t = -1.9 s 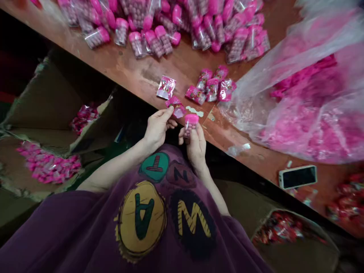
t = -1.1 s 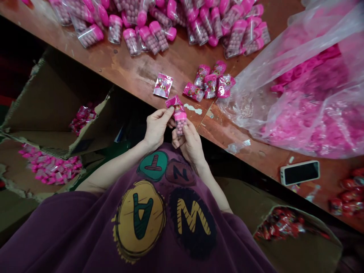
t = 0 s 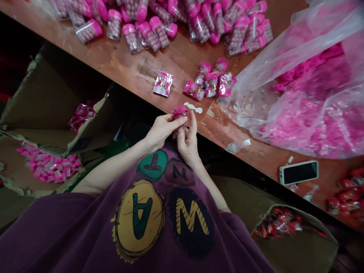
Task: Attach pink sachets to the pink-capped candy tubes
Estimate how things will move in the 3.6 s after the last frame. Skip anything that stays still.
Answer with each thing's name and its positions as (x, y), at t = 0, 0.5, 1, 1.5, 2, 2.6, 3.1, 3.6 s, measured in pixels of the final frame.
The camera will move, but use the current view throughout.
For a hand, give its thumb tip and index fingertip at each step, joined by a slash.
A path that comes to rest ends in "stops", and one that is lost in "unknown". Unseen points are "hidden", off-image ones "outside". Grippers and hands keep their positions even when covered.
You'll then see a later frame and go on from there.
pink printed sachet sleeve: (180, 112) (180, 113) (176, 118) (175, 111) (177, 111) (180, 117) (178, 117) (180, 120)
left hand: (190, 116)/(186, 121) (186, 113)/(184, 122) (175, 106)/(172, 113) (181, 109)/(178, 119) (184, 114)/(181, 123) (186, 122)/(180, 134) (184, 119)/(181, 127) (187, 125)/(182, 132)
right hand: (179, 128)/(189, 111) (180, 128)/(187, 114) (178, 129)/(181, 118) (178, 128)/(182, 115) (178, 127)/(183, 114) (182, 126)/(183, 112) (177, 131)/(184, 114) (177, 131)/(182, 116)

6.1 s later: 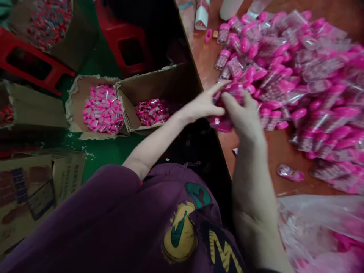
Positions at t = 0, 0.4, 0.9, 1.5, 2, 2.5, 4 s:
bunch of sleeved candy tubes: (227, 108) (162, 111) hidden hidden hidden hidden hidden
sleeved pink candy tube: (291, 174) (291, 174) (291, 174) (286, 176) (213, 162) hidden hidden
left hand: (222, 108)/(234, 85) (158, 111)/(160, 99) (190, 133)/(196, 132) (238, 190)/(242, 193) (216, 144)/(220, 154) (163, 109)/(164, 109) (266, 95)/(263, 79)
right hand: (223, 92)/(221, 89) (167, 104)/(169, 102) (277, 182)/(273, 178) (285, 185)/(295, 168) (224, 166)/(222, 150) (229, 155)/(237, 147) (233, 153)/(243, 145)

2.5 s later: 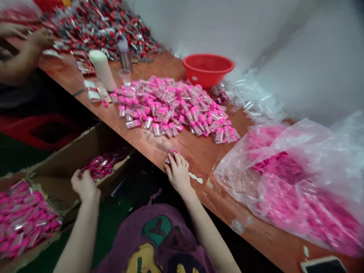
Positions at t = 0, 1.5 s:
left hand: (91, 164)/(96, 162) (159, 116)/(151, 109)

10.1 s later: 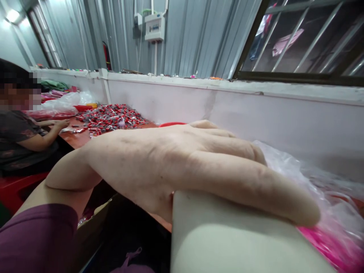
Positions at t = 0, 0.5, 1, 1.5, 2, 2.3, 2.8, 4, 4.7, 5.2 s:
cream thermos bottle: hidden (190, 191) (169, 219) (177, 239) (170, 243) (175, 223) (166, 226) (123, 170) hidden hidden
cream thermos lid: hidden hidden (214, 261) (203, 228) (192, 225) (183, 213) (172, 212) (126, 162) hidden hidden

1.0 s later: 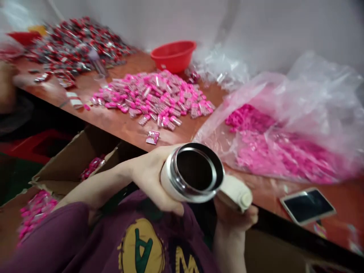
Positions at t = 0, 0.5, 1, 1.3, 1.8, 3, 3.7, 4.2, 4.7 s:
cream thermos bottle: (189, 174) (192, 175) (186, 178) (188, 162) (180, 167) (121, 120) hidden hidden hidden
cream thermos lid: (234, 193) (223, 168) (208, 164) (198, 154) (188, 159) (121, 111) hidden hidden hidden
left hand: (183, 221)/(209, 179) (196, 197)/(203, 172) (199, 191)/(202, 171) (192, 176)/(195, 154) (180, 187)/(189, 160) (130, 128)/(118, 116) unknown
right hand: (258, 206)/(230, 168) (216, 176)/(227, 151) (200, 167)/(210, 150) (194, 164)/(204, 146) (180, 176)/(189, 146) (162, 160)/(165, 149) (160, 172)/(158, 170) (168, 179)/(165, 177) (195, 201)/(190, 197)

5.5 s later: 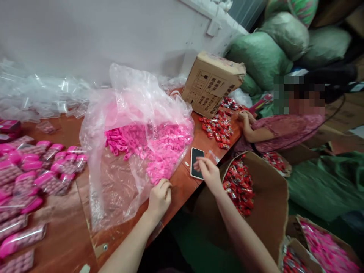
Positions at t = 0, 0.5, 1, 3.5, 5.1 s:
small clear plastic bag: (176, 95) (176, 95) (174, 94) (182, 99) (201, 119)
right hand: (200, 160)/(196, 160) (186, 102)/(188, 102) (180, 109)/(180, 108) (184, 109)/(188, 104) (204, 129)/(203, 129)

